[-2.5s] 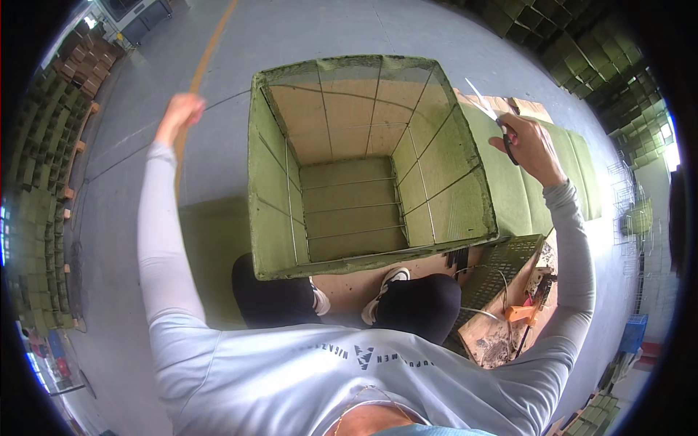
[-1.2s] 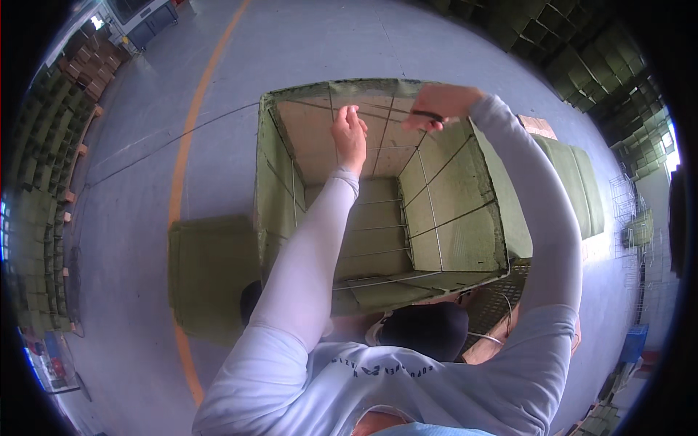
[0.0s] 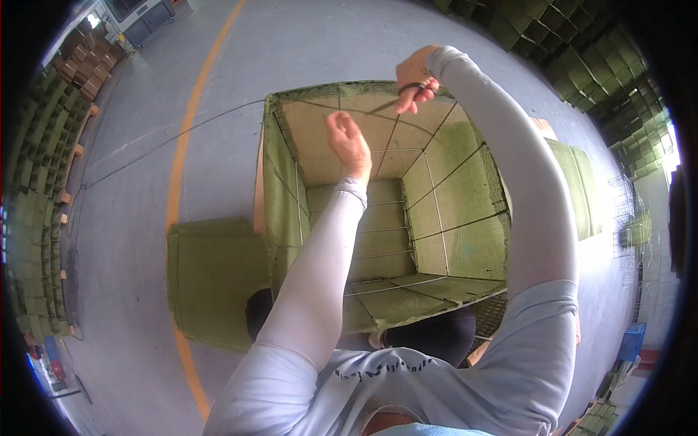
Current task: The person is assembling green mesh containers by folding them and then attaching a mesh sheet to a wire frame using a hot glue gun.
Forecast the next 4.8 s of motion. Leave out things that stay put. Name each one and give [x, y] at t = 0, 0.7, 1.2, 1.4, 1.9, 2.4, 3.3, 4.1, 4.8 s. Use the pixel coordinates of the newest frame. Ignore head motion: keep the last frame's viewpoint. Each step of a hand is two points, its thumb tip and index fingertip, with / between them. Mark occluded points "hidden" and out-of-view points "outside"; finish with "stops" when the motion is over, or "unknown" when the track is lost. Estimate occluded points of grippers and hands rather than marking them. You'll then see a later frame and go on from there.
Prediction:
green mesh wire-frame container: [380, 205] [387, 208] [387, 216] [387, 216] [387, 216] [397, 230] [391, 210] [378, 213] [380, 213]
black-handled scissors: [399, 99] [473, 135] [572, 216] [572, 245] [547, 286] [541, 301] [527, 292] [529, 303] [526, 296]
left hand: [346, 111]/[346, 113] [366, 194]/[360, 194] [89, 158]/[94, 163] [144, 164]/[149, 164] [363, 38]/[350, 47] [387, 101]/[415, 90] [363, 91]/[368, 88] [337, 159]/[336, 152] [367, 90]/[365, 91]
right hand: [400, 114]/[419, 111] [479, 152]/[485, 154] [580, 235]/[557, 224] [575, 261]/[557, 251] [549, 292]/[535, 288] [543, 311]/[528, 305] [530, 303]/[517, 297] [531, 314]/[517, 307] [531, 305]/[516, 299]

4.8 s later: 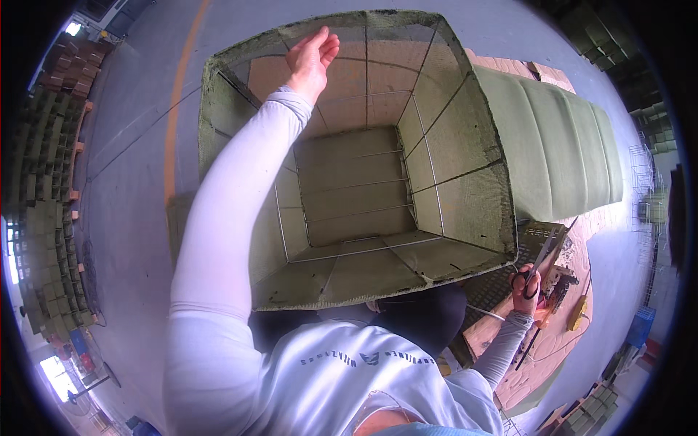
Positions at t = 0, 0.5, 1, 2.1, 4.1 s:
green mesh wire-frame container: [356, 166] [352, 165] [334, 218] stops
black-handled scissors: [534, 268] [559, 256] [549, 245] [564, 256] [598, 296]
left hand: [327, 30]/[327, 32] [314, 33]/[315, 35] [324, 42]/[323, 43] [232, 167]/[225, 163] unknown
right hand: [539, 280]/[523, 269] [560, 273]/[545, 258] [549, 266]/[535, 250] [561, 276]/[552, 254] [589, 331]/[585, 279]

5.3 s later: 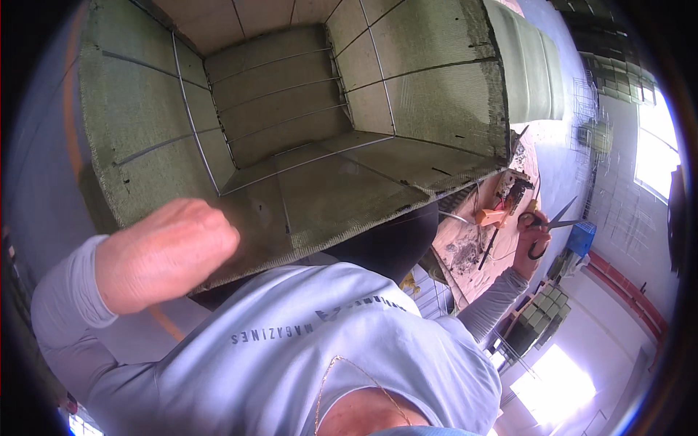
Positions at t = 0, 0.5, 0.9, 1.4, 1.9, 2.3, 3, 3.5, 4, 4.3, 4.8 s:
green mesh wire-frame container: [292, 114] [316, 95] [313, 86] [295, 58] [298, 35] [296, 40] [291, 39] [290, 53] [282, 51] [273, 45] outside
black-handled scissors: [549, 226] [481, 256] hidden hidden hidden hidden hidden hidden hidden hidden hidden
left hand: [213, 249]/[211, 246] [297, 248]/[310, 201] [301, 229]/[290, 182] [291, 222]/[269, 189] [123, 158]/[73, 108] [134, 70]/[112, 49] [130, 86]/[111, 54] [120, 185]/[114, 138] [106, 141]/[117, 107] unknown
right hand: [549, 238]/[535, 213] [484, 255]/[490, 258] [535, 201]/[529, 192] [487, 110]/[489, 118] [475, 32]/[474, 39] outside outside [474, 42]/[494, 25] [338, 196]/[337, 143] outside unknown

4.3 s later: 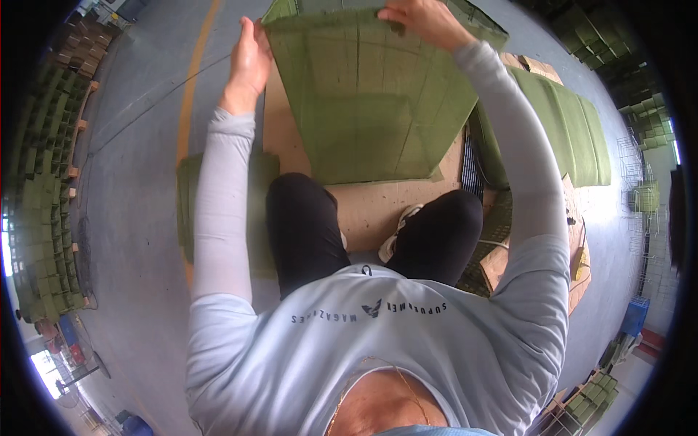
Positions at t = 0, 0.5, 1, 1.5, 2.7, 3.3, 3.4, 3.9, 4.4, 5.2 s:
green mesh wire-frame container: [376, 87] [370, 60] [373, 55] [375, 60] [374, 83] [373, 93] [377, 93] [372, 117] [367, 132] [372, 120]
left hand: [254, 22]/[282, 19] [311, 130]/[305, 135] outside [293, 18]/[291, 16] [301, 121]/[304, 116] [310, 177]/[311, 171] [303, 171]/[302, 166] [302, 174]/[308, 149] [293, 171]/[298, 158] [196, 181]/[193, 176]
right hand: [379, 20]/[389, 17] outside outside outside [388, 103]/[409, 99] [391, 157]/[402, 138] [392, 159]/[402, 138] [394, 167]/[401, 139] [390, 163]/[402, 148] [389, 164]/[397, 135]

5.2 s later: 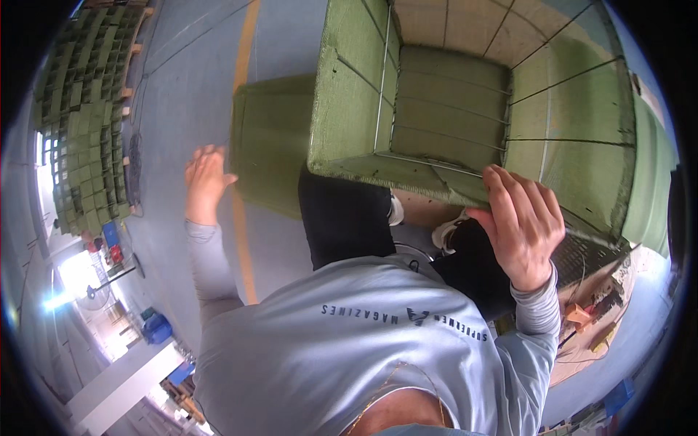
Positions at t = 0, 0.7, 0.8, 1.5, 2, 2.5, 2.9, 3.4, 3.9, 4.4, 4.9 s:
green mesh wire-frame container: [467, 109] [498, 101] [497, 104] [496, 79] [495, 68] [496, 65] [496, 66] [499, 66] [504, 70] [497, 65] [506, 108]
left hand: [229, 147]/[227, 138] [376, 169]/[368, 157] [382, 171]/[372, 153] [443, 185]/[433, 151] [370, 12]/outside [374, 31]/outside [376, 28]/outside outside outside [470, 60]/[464, 57] [443, 205]/[458, 157]
right hand: [469, 208]/[496, 168] [485, 192]/[515, 197] [481, 204]/[509, 186] [520, 198]/[539, 180] [612, 109]/[617, 104] [601, 30]/[598, 20] [583, 64]/[581, 65] [651, 165]/[653, 159] [620, 83]/[616, 95] [620, 78]/[615, 87] [573, 214]/[582, 194]

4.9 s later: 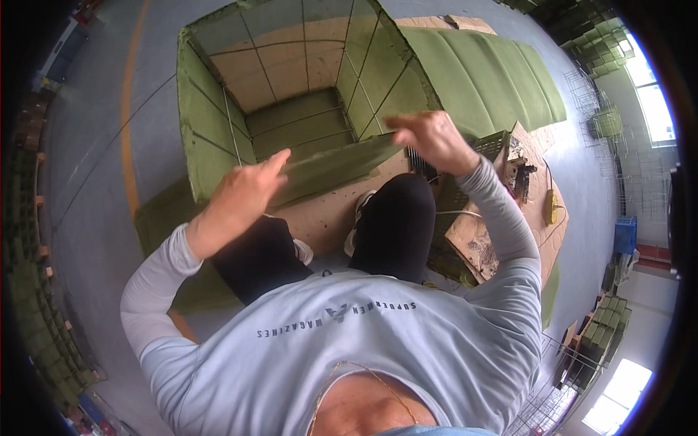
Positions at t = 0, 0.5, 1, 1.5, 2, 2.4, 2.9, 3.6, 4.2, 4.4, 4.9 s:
green mesh wire-frame container: [303, 104] [300, 125] [286, 76] [280, 82] outside outside hidden outside outside outside outside
left hand: [293, 184]/[288, 152] [268, 135]/[248, 137] [243, 79]/[230, 56] [249, 174]/[269, 192] [266, 206]/[274, 203] [232, 230]/[238, 230] [115, 209]/[125, 210] [196, 23]/[197, 32] outside outside outside
right hand: [392, 127]/[397, 114] [361, 106]/[372, 96] outside outside [329, 6]/outside outside unknown

